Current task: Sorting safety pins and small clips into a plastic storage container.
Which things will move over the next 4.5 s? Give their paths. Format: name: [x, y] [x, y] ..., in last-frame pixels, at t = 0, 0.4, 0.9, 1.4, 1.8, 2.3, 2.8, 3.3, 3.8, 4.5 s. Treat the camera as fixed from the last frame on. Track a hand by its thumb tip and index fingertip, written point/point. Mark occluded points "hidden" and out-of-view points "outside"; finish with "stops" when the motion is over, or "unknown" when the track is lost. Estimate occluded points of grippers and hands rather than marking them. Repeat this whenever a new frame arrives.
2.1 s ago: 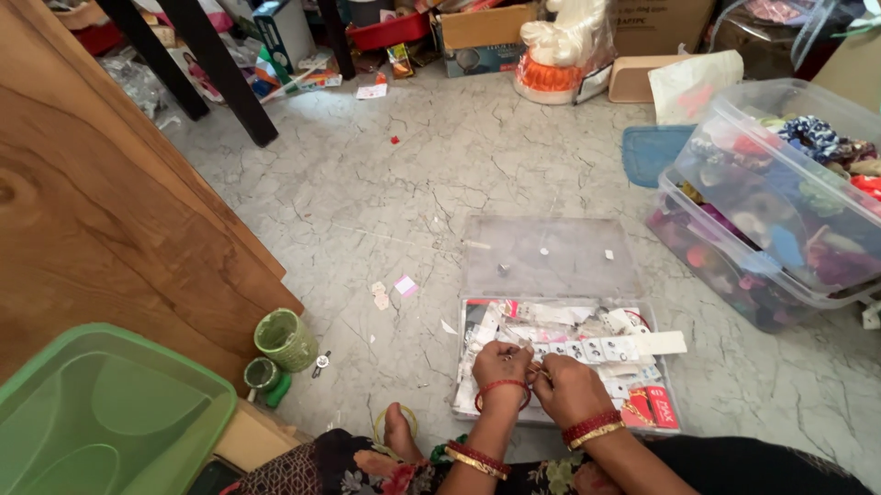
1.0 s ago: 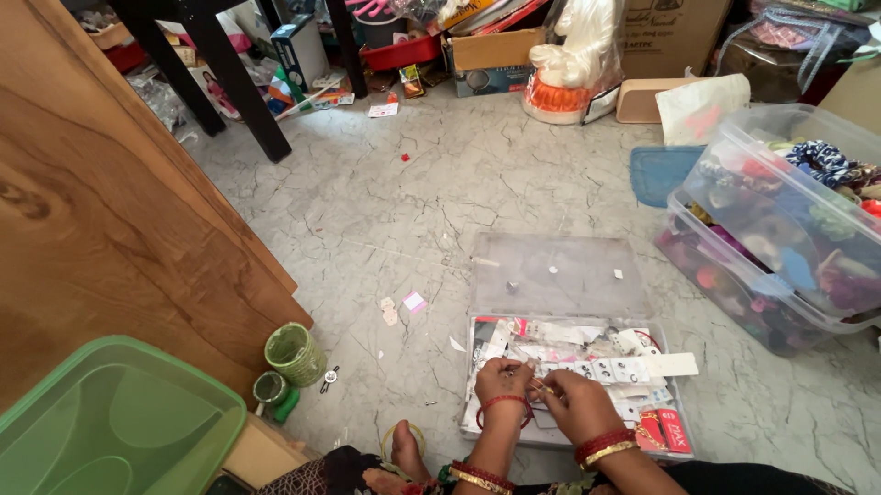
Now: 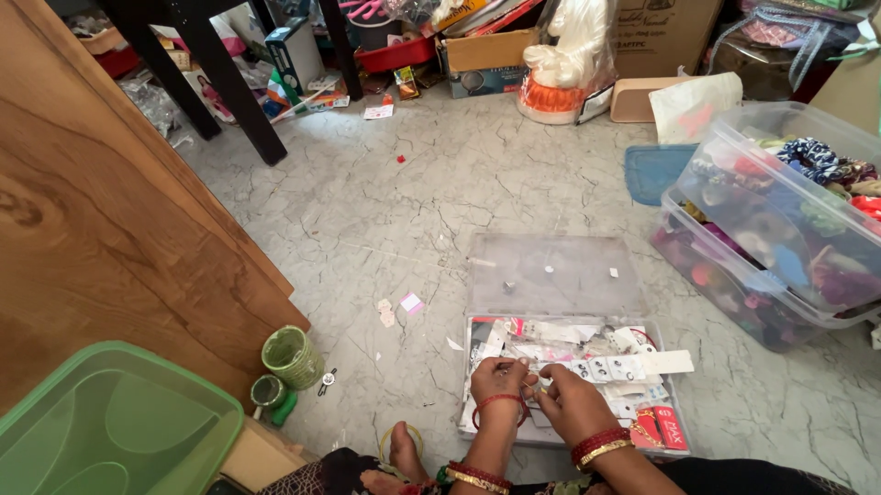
left hand: [524, 358]/[518, 363] [526, 361]/[521, 364] [527, 357]/[520, 359] [534, 362]/[525, 363] [539, 365]/[532, 366] [541, 368]/[533, 367] [537, 363]/[532, 358] [522, 355]/[530, 344] [516, 352]/[526, 342] [528, 371]/[531, 351]
right hand: [538, 394]/[545, 377] [545, 392]/[545, 381] [542, 388]/[545, 385] [550, 380]/[548, 373] [554, 381]/[554, 379] [558, 382]/[557, 381] [556, 377]/[558, 375] [541, 389]/[552, 385] [541, 391]/[540, 385] [547, 378]/[548, 389]

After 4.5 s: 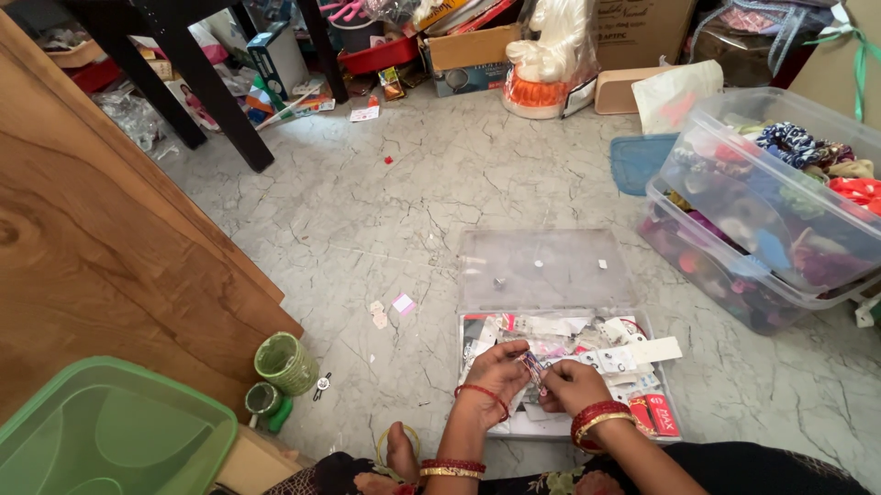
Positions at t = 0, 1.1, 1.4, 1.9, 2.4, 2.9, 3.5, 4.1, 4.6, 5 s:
bunch of colored safety pins: [533, 368] [538, 374] [538, 376] [538, 376] [528, 378] [521, 377] [519, 377] [504, 365] stops
left hand: [523, 366]/[525, 346] [527, 362]/[529, 361] [531, 366]/[534, 361] [540, 366]/[542, 365] [533, 365]/[531, 370] [526, 356]/[525, 365] [525, 357]/[523, 365] [505, 342]/[507, 352] [501, 341]/[503, 350] [506, 346]/[507, 355]
right hand: [542, 371]/[543, 383] [547, 358]/[547, 355] [543, 364]/[542, 363] [546, 359]/[549, 355] [549, 365]/[546, 356] [540, 373]/[544, 359] [541, 372]/[549, 371] [506, 470]/[508, 463] [510, 471]/[509, 467] [537, 449]/[541, 451]

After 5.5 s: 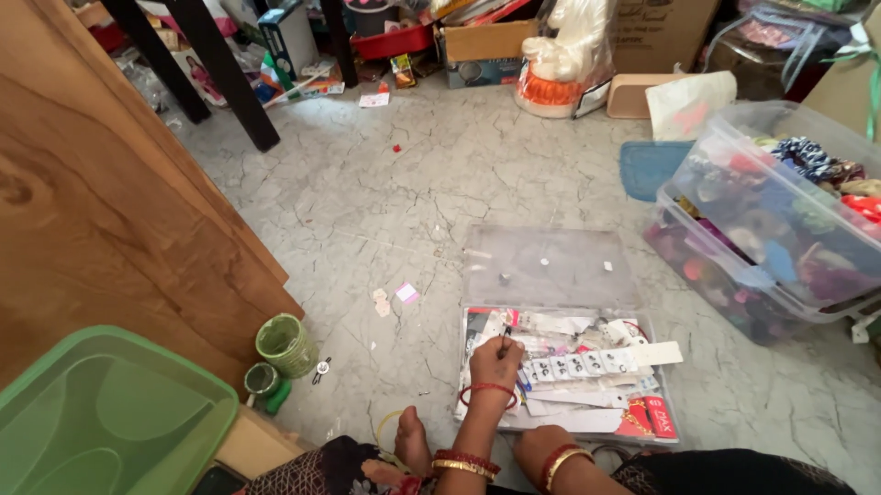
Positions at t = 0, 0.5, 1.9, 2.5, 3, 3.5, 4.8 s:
bunch of colored safety pins: [518, 366] [523, 364] [538, 370] [539, 368] [535, 365] [524, 363] [533, 370]
left hand: [520, 343]/[519, 353] [525, 348]/[526, 353] [537, 356]/[538, 360] [538, 352]/[545, 353] [530, 347]/[539, 344] [518, 341]/[524, 346] [534, 355]/[530, 362]
right hand: [537, 462]/[534, 460] [578, 364]/[571, 358] [555, 367]/[549, 381] [556, 363]/[555, 375] [549, 368]/[547, 372] [551, 366]/[553, 375] [558, 366]/[554, 362]

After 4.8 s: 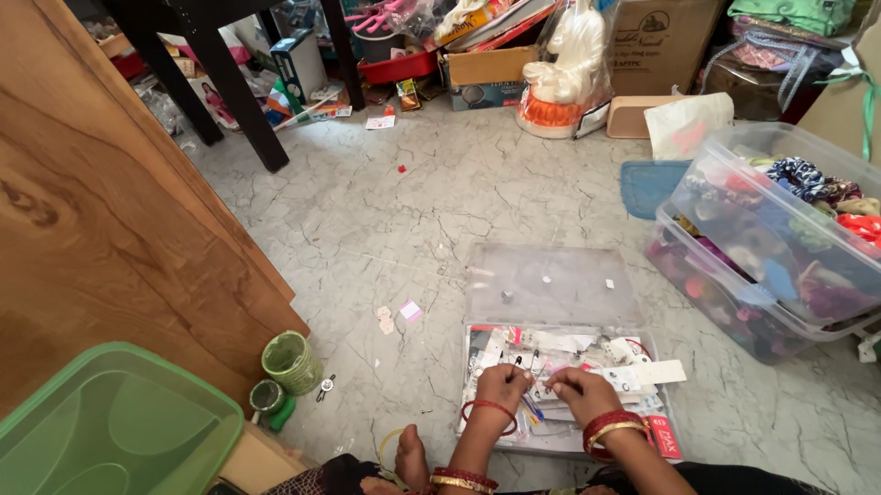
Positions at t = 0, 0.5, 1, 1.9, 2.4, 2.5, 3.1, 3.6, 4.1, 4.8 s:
left hand: [531, 375]/[527, 382] [518, 374]/[517, 385] [521, 375]/[520, 383] [536, 390]/[542, 392] [540, 391]/[546, 391] [540, 390]/[547, 393] [532, 381]/[536, 383] [532, 376]/[535, 380] [538, 382]/[540, 373] [523, 371]/[528, 371]
right hand: [555, 386]/[551, 382] [545, 393]/[544, 382] [542, 393]/[549, 391] [574, 362]/[573, 369] [574, 366]/[573, 369] [573, 368]/[572, 373] [560, 378]/[562, 390] [543, 387]/[544, 380] [547, 378]/[551, 376] [558, 376]/[544, 366]

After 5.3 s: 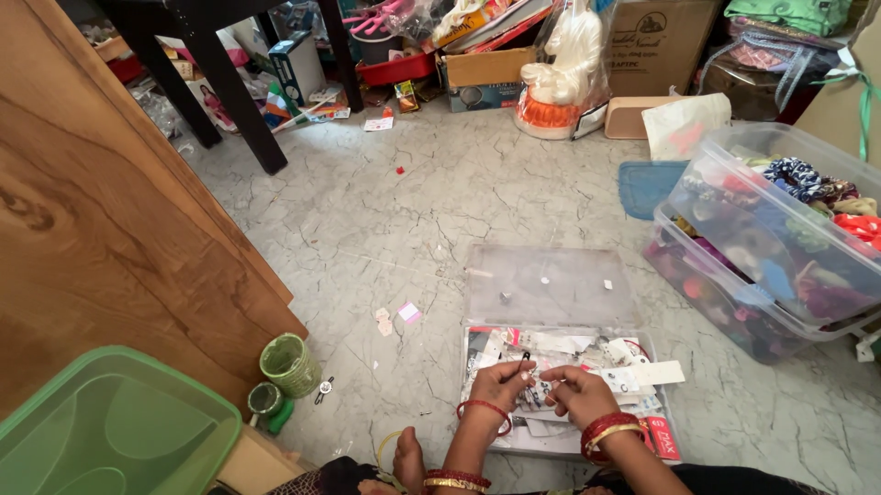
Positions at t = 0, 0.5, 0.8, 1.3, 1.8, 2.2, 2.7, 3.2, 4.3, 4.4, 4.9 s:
bunch of colored safety pins: [533, 381] [528, 384] [529, 388] [529, 388] [516, 388] [526, 386] [538, 390] [531, 392] [534, 375] [535, 374] [527, 379]
left hand: [529, 376]/[534, 367] [524, 374]/[529, 376] [525, 377]/[530, 379] [529, 378]/[532, 381] [508, 361]/[513, 366] [512, 363]/[515, 366] [529, 380]/[532, 379] [522, 373]/[524, 378] [520, 369]/[525, 374] [519, 368]/[524, 374] [514, 365]/[517, 372]
right hand: [557, 389]/[543, 379] [543, 398]/[538, 384] [543, 397]/[541, 388] [543, 398]/[543, 392] [540, 383]/[536, 389] [539, 389]/[539, 388] [549, 394]/[553, 395] [548, 381]/[554, 395] [563, 372]/[557, 368] [563, 374]/[557, 365] [553, 385]/[549, 372]

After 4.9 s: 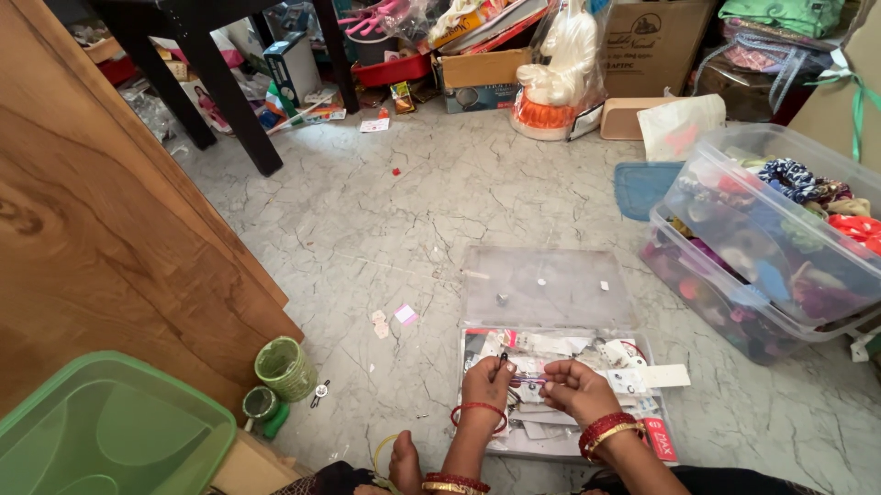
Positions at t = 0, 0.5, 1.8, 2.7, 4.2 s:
left hand: [511, 364]/[514, 371] [512, 364]/[520, 361] [512, 368]/[524, 356] [520, 371]/[522, 365] [531, 381]/[527, 373]
right hand: [550, 384]/[546, 371] [554, 384]/[548, 375] [547, 386]/[542, 387] [539, 395]/[535, 394] [540, 386]/[541, 382]

